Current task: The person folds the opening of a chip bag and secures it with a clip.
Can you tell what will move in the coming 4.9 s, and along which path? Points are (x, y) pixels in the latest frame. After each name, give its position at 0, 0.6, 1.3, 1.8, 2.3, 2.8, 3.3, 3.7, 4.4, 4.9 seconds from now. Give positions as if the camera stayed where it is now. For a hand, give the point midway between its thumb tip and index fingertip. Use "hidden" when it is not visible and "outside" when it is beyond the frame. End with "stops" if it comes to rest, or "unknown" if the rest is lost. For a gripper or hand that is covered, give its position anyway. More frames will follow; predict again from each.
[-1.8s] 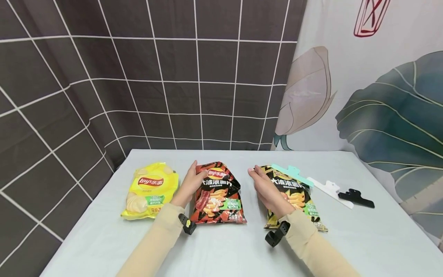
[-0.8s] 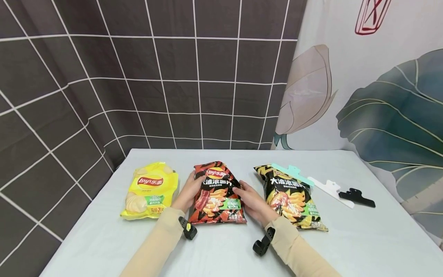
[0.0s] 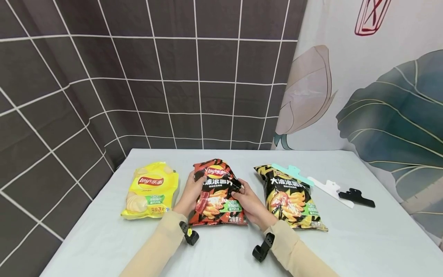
red and black chip bag: (219, 195) (224, 196) (235, 205) (238, 213) (238, 216) stops
left hand: (201, 173) (208, 173) (222, 180) (226, 188) (225, 189) (218, 181) (218, 166) (232, 166) (246, 176) (245, 177)
right hand: (238, 186) (245, 187) (257, 195) (263, 204) (262, 207) (265, 205) stops

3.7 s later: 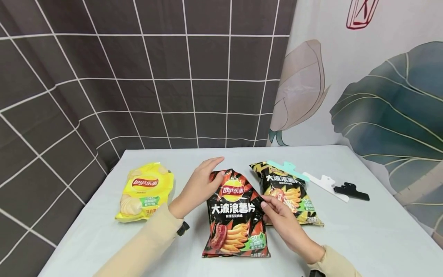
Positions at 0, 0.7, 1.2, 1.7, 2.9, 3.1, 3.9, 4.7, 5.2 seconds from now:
left hand: (227, 165) (242, 175) (241, 175) (239, 178) (237, 182) (237, 182) (238, 180) stops
right hand: (264, 202) (265, 203) (264, 203) (262, 205) (258, 209) (257, 209) (257, 210) (258, 211) (275, 194)

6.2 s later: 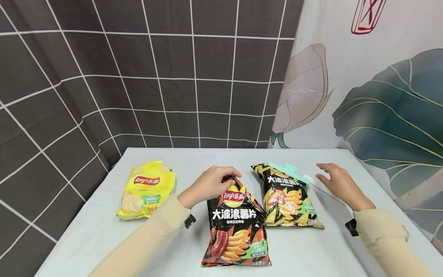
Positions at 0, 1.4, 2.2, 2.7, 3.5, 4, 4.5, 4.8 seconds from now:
white bag clip: (320, 185) (324, 187) (328, 188) (326, 185) (325, 179) (313, 173) (296, 177) (285, 182)
right hand: (321, 171) (330, 182) (332, 181) (332, 179) (330, 170) (318, 165) (300, 167) (289, 172)

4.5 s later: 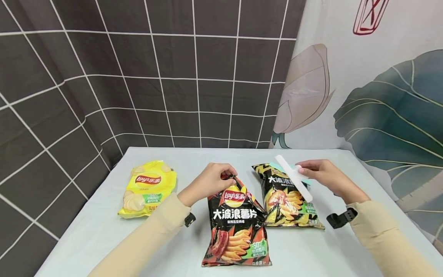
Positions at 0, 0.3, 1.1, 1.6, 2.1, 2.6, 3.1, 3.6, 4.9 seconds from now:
white bag clip: (296, 177) (285, 182) (266, 192) (261, 194) (258, 195) (255, 196) (252, 197) stops
left hand: (239, 180) (239, 180) (240, 180) (239, 179) (238, 179) (235, 178) (235, 179) (236, 180) (223, 177)
right hand: (301, 167) (290, 173) (271, 182) (266, 186) (262, 186) (260, 187) (257, 187) (256, 188) (256, 190)

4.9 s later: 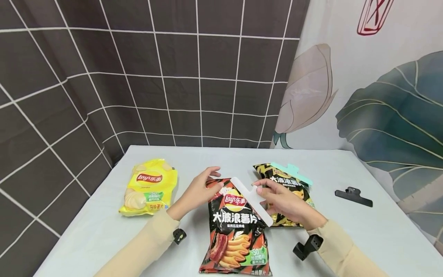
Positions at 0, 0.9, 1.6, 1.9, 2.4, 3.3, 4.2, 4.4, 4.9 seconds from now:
red and black chip bag: (236, 226) (236, 229) (236, 231) (236, 231) (233, 220) (231, 192) (228, 192) stops
white bag clip: (253, 200) (255, 203) (253, 202) (253, 203) (250, 189) (244, 166) (240, 167) stops
left hand: (225, 176) (224, 194) (232, 205) (233, 204) (227, 194) (219, 170) (219, 171) (218, 172) (216, 174)
right hand: (257, 190) (260, 203) (259, 209) (258, 212) (255, 199) (254, 172) (251, 176) stops

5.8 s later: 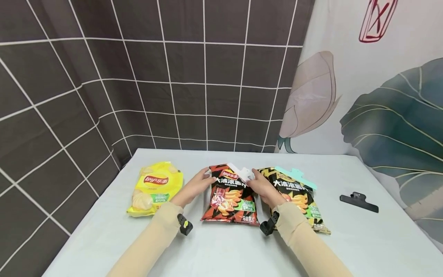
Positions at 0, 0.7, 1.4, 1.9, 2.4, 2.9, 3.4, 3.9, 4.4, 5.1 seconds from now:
yellow chip bag: (156, 190) (156, 190) (156, 190) (156, 190) (157, 190) (158, 190) (161, 190) (164, 185) (174, 180) (198, 179)
left hand: (215, 173) (174, 162) (136, 171) (140, 178) (145, 181) (146, 180) (152, 178) (154, 170) (160, 164) (183, 163)
right hand: (253, 176) (229, 162) (201, 175) (189, 185) (180, 192) (176, 194) (179, 193) (181, 190) (190, 186) (216, 186)

